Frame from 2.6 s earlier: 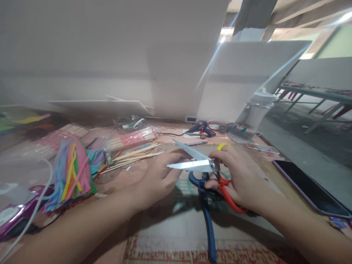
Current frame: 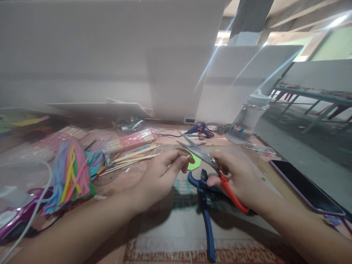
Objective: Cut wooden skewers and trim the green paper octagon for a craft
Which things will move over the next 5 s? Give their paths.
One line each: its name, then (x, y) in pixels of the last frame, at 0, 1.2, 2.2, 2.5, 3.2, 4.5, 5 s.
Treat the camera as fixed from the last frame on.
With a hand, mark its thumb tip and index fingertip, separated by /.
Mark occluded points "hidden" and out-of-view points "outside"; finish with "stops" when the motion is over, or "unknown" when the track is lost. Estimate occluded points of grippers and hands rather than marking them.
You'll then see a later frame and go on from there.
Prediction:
scissors with red and yellow handles: (216, 166) (212, 168) (210, 168) (215, 179) (236, 163) stops
left hand: (186, 157)/(188, 169) (184, 163)/(194, 166) (189, 163)/(183, 175) (193, 163)/(189, 174) (185, 151)/(170, 160) (185, 152)/(171, 165) (184, 150)/(185, 158)
right hand: (205, 177)/(206, 162) (204, 183)/(209, 167) (201, 188)/(208, 171) (203, 190)/(209, 177) (234, 170)/(232, 158) (233, 168)/(234, 157) (231, 169)/(233, 158)

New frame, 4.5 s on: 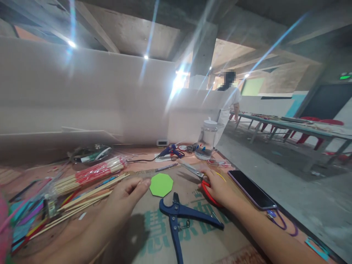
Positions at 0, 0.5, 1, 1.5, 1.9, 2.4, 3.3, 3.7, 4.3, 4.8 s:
scissors with red and yellow handles: (202, 177) (202, 178) (197, 185) (176, 178) (175, 185) (173, 187) (200, 180) (198, 180) (198, 180) (199, 174)
single wooden skewer: hidden hidden hidden hidden hidden hidden (149, 190) (145, 196) (131, 181) hidden
left hand: (149, 179)/(136, 196) (146, 178)/(150, 185) (152, 181)/(157, 186) (147, 177)/(148, 186) (148, 186)/(155, 181) (147, 189)/(155, 189) (161, 161)/(165, 168) (163, 160)/(163, 161) (144, 169)/(141, 172) (151, 178)/(153, 180)
right hand: (200, 185)/(200, 173) (198, 186)/(199, 175) (190, 196)/(192, 181) (168, 192)/(170, 175) (171, 193)/(171, 182) (167, 203)/(171, 185) (200, 183)/(197, 175) (200, 184)/(196, 178) (200, 185)/(195, 176) (200, 181)/(194, 171)

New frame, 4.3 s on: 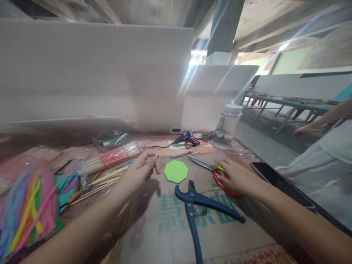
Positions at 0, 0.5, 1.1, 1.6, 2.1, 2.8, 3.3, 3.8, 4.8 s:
scissors with red and yellow handles: (216, 170) (217, 164) (193, 176) (190, 180) (190, 181) (191, 181) (190, 183) (200, 173) (193, 180)
single wooden skewer: (147, 166) hidden hidden hidden hidden hidden hidden (163, 180) hidden
left hand: (160, 155)/(157, 158) (167, 165)/(169, 167) (168, 173)/(172, 175) (166, 180)/(172, 183) (171, 182)/(174, 186) (172, 179)/(169, 191) (170, 186)/(175, 191) (171, 174)/(176, 182) (167, 182)/(171, 193)
right hand: (218, 175)/(213, 165) (219, 171)/(211, 160) (185, 187)/(190, 176) (182, 195)/(189, 182) (181, 200)/(187, 182) (184, 199)/(189, 184) (184, 199)/(189, 184) (188, 181)/(187, 168) (184, 199)/(189, 175)

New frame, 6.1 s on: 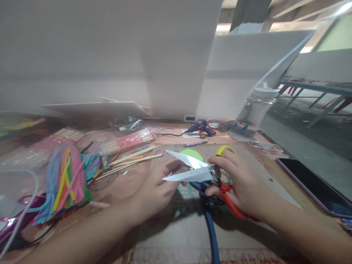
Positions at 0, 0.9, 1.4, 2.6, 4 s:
left hand: (188, 173)/(196, 175) (192, 175)/(197, 176) (189, 169)/(196, 171) (185, 172)/(195, 182) (186, 170)/(189, 179)
right hand: (205, 188)/(209, 165) (204, 195)/(207, 170) (204, 191)/(208, 165) (206, 195)/(207, 169) (206, 199)/(209, 170)

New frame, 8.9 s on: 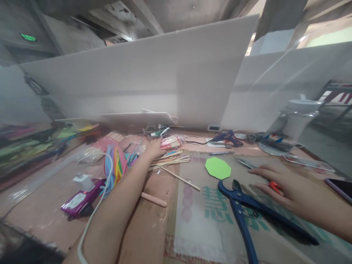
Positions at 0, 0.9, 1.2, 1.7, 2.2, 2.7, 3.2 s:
red and clear pack of skewers: (167, 144) (175, 135) (178, 137) (177, 135) (174, 135) (177, 136) hidden
small bunch of red-patterned skewers: hidden hidden hidden hidden (186, 128) (191, 128) (195, 128)
left hand: (166, 146)/(164, 141) (170, 144)/(175, 132) (174, 146)/(178, 136) (170, 145)/(175, 134) (166, 144)/(171, 135) (170, 146)/(174, 139) unknown
right hand: (256, 183)/(251, 172) (189, 136)/(191, 132) (192, 135)/(193, 135) (192, 130)/(193, 131) (190, 126)/(195, 127) (191, 128)/(189, 126) (219, 114)/(221, 114)

